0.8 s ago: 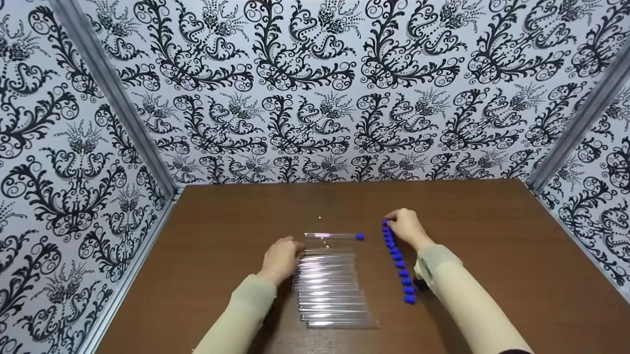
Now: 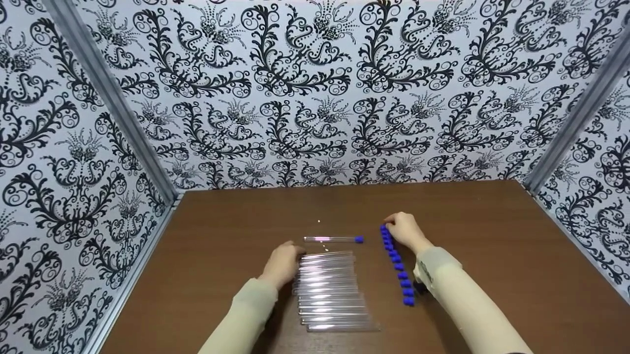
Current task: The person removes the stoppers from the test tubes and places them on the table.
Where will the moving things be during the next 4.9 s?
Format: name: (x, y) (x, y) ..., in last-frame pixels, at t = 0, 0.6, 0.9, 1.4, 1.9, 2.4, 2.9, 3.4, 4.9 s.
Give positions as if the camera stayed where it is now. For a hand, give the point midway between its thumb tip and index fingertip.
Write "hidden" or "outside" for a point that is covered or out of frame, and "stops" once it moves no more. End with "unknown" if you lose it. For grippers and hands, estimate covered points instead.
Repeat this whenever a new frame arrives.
clear test tube: (331, 239) (331, 239) (330, 239) (331, 241) (331, 237) (332, 244) (334, 248) (335, 252) (336, 255)
blue stopper: (359, 239) (359, 239) (358, 239) (358, 241) (361, 234) (362, 238) (365, 242) (366, 247) (367, 251)
left hand: (302, 259) (305, 247) (307, 246) (310, 246) (310, 241) (312, 247) (311, 255) (312, 259) (314, 261)
right hand: (388, 225) (372, 233) (363, 242) (362, 245) (362, 238) (364, 242) (365, 247) (368, 252) (372, 258)

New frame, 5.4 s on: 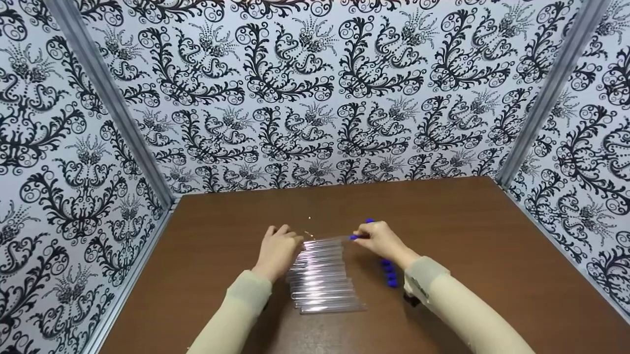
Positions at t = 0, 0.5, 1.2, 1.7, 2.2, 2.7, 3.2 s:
blue stopper: (353, 237) (354, 238) (355, 233) (366, 223) (373, 215) (373, 213) (369, 212)
right hand: (357, 242) (357, 243) (357, 237) (366, 225) (374, 218) (375, 215) (373, 213)

